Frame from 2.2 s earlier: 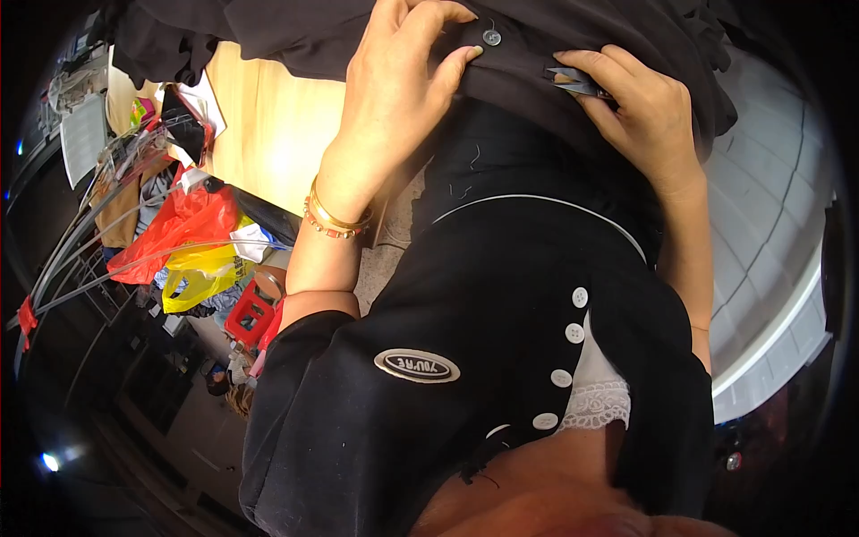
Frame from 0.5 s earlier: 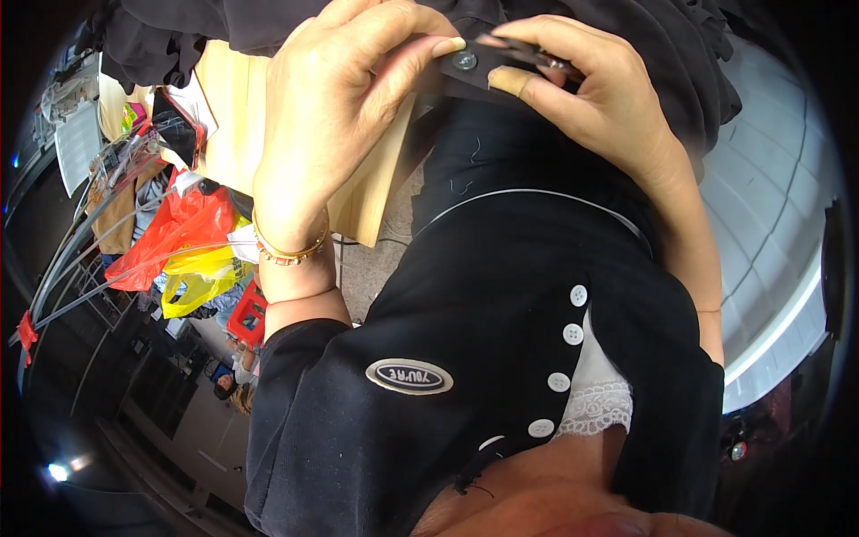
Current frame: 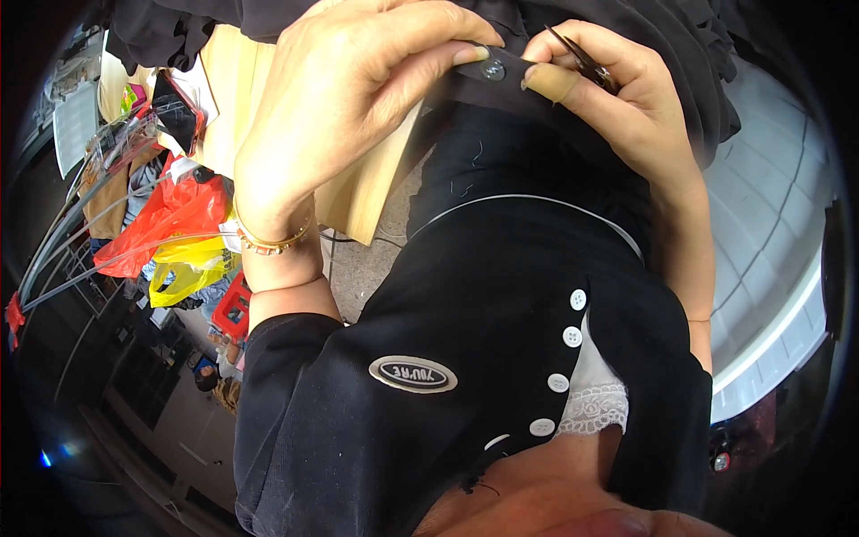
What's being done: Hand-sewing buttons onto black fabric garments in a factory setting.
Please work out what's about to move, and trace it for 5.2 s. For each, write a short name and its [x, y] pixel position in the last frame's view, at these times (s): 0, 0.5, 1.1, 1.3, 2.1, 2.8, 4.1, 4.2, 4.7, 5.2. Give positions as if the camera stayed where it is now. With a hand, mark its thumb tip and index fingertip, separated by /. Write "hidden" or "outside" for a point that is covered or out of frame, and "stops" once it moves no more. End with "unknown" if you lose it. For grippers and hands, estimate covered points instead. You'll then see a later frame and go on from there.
dark brown buttoned garment: [510, 74] [513, 79] [523, 81] [529, 80] [529, 45] [528, 63] [528, 64] [527, 59] [532, 71] [531, 63]
black thread snips: [585, 62] [584, 39] [584, 44] [607, 35] [573, 75] [570, 87] [559, 76] [584, 79] [586, 84] [565, 85]
left hand: [485, 53]/[504, 32] [469, 52]/[477, 30] [467, 67]/[471, 14] [494, 87]/[518, 67] [490, 64]/[498, 52] [503, 65]/[520, 48] [484, 72]/[494, 60] [488, 66]/[497, 51] [498, 66]/[522, 46] [496, 58]/[516, 46]
right hand: [537, 79]/[525, 68] [555, 67]/[540, 60] [551, 72]/[533, 62] [609, 108]/[596, 98] [571, 107]/[565, 47] [571, 117]/[557, 60] [556, 103]/[547, 49] [557, 108]/[554, 51] [530, 99]/[552, 61] [557, 115]/[550, 47]

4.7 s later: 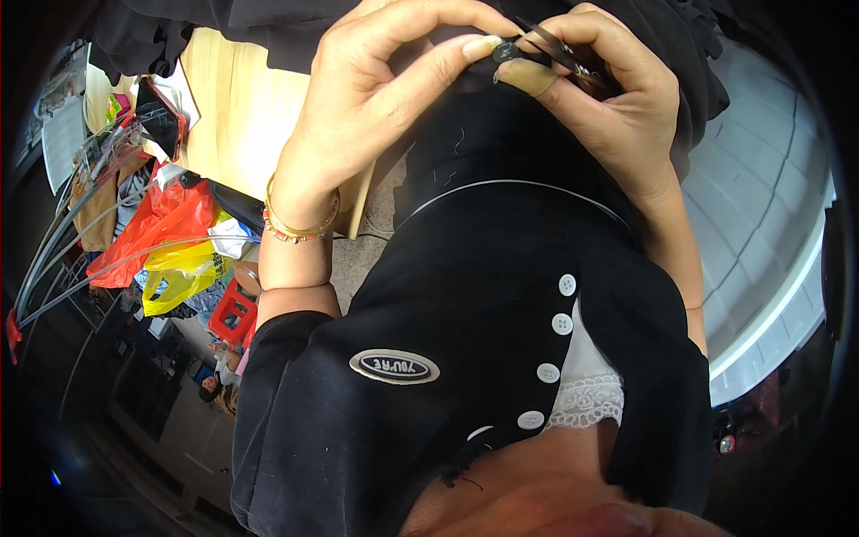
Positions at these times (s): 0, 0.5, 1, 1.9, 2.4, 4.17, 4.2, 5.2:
dark brown buttoned garment: [510, 47] [509, 40] [509, 40] [515, 36] [513, 50] [486, 79] [484, 80] [495, 75]
black thread snips: [566, 58] [545, 59] [544, 60] [558, 66] [574, 73] [538, 58] [537, 58] [522, 85]
left hand: [475, 44]/[498, 23] [473, 36]/[493, 24] [466, 45]/[484, 29] [475, 43]/[498, 29] [477, 54]/[504, 33] [464, 62]/[469, 54] [462, 61]/[468, 54] [452, 59]/[465, 58]
right hand: [509, 76]/[530, 37] [538, 91]/[526, 21] [542, 88]/[524, 23] [506, 85]/[523, 37] [510, 83]/[524, 47] [549, 82]/[519, 46] [549, 84]/[519, 47] [520, 107]/[496, 63]

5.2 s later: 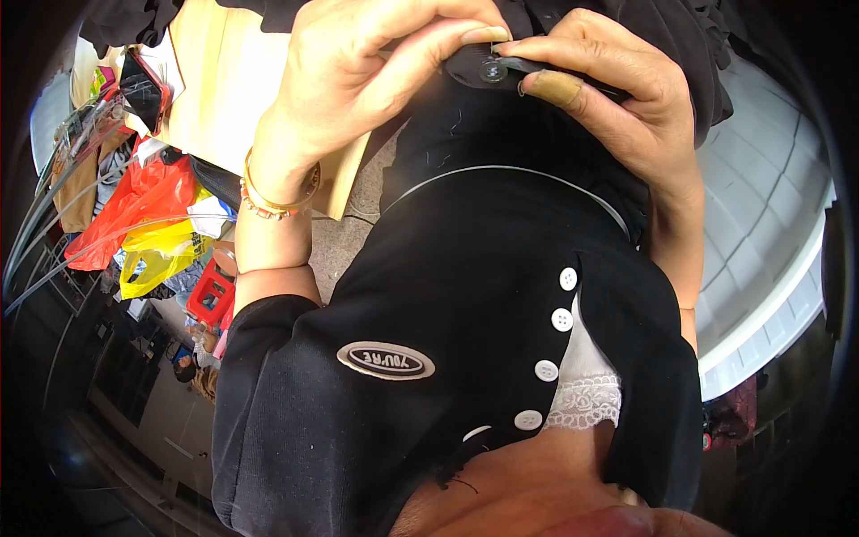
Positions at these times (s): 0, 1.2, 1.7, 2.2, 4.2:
dark brown buttoned garment: [517, 54] [513, 58] [508, 53] [545, 15] hidden
black thread snips: [540, 68] [525, 66] [535, 31] [661, 53] [738, 120]
left hand: [471, 32]/[487, 31] [475, 17]/[494, 13] outside outside unknown
right hand: [535, 91]/[514, 43] [536, 91]/[512, 33] [527, 49]/[517, 10] [583, 64]/[589, 49] [713, 98]/[710, 83]

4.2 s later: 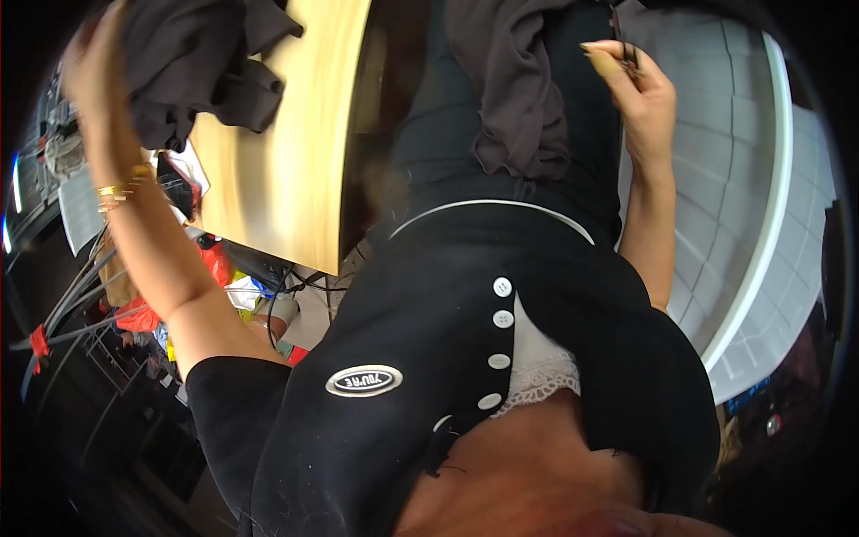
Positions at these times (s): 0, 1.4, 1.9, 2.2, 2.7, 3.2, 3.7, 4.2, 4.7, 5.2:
dark brown buttoned garment: [510, 81] [525, 35] [532, 77] [535, 89] [584, 89] [612, 94] [577, 89] [577, 73] [575, 81] [581, 85]
black thread snips: [628, 60] [652, 67] [577, 121] [535, 153] [711, 112] [726, 146] [673, 84] [649, 98] [614, 76] [672, 85]
left hand: outside outside [471, 15]/outside [481, 78]/[495, 69] [497, 118]/[514, 69] [559, 99]/[565, 98] [605, 73]/[612, 74] [575, 51]/[586, 48] [585, 53]/[594, 53] [587, 64]/[595, 68]
right hand: [595, 57]/[588, 45] [631, 69]/[611, 50] [576, 93]/[588, 68] [515, 174]/[518, 133] [693, 120]/[680, 108] [709, 137]/[707, 137] [637, 79]/[641, 72] [615, 85]/[631, 58] [602, 90]/[617, 60] [634, 78]/[637, 75]

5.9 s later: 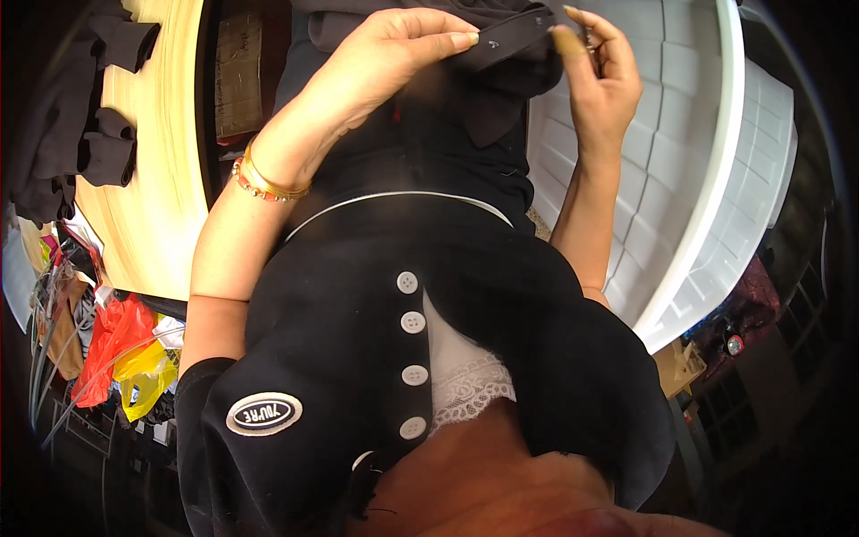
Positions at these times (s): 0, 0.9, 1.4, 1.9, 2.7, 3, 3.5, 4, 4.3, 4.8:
dark brown buttoned garment: [490, 56] [452, 33] [219, 14] hidden hidden hidden hidden hidden hidden hidden
black thread snips: [591, 47] hidden hidden [533, 102] hidden hidden hidden hidden hidden hidden
left hand: [460, 42]/[473, 40] [469, 74]/[466, 64] unknown
right hand: [557, 30]/[567, 14] [542, 57]/[553, 30] [561, 81]/[566, 71] [519, 96]/[523, 93] [512, 109]/[511, 107] [513, 109]/[513, 107] [519, 126]/[518, 124] [508, 120]/[508, 117] [509, 110]/[513, 107] [545, 118]/[547, 121]

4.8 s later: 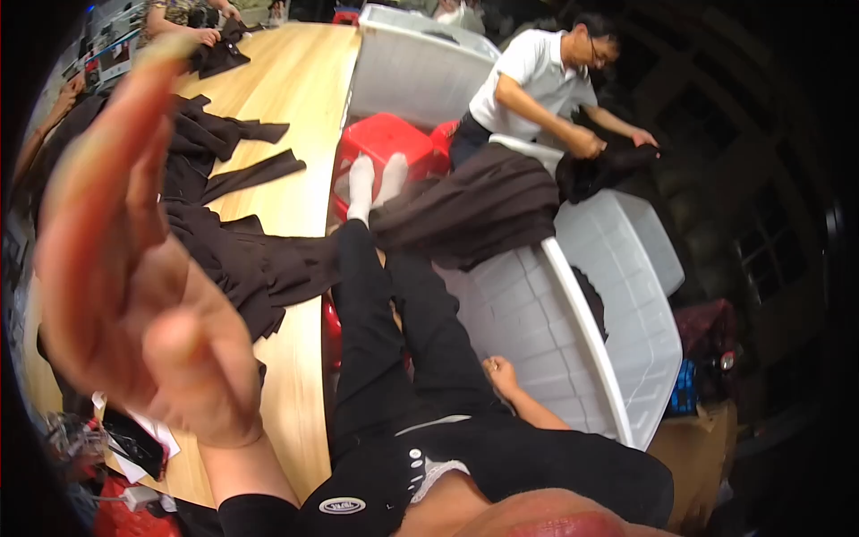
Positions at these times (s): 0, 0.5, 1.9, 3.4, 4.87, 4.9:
left hand: [175, 243]/[159, 99] [311, 231]/[289, 195] [307, 252]/[308, 209] unknown
right hand: [485, 362]/[487, 364] [477, 376]/[480, 375] [429, 327]/[426, 326] [440, 346]/[432, 347] [425, 356]/[425, 352] [431, 352]/[431, 348]

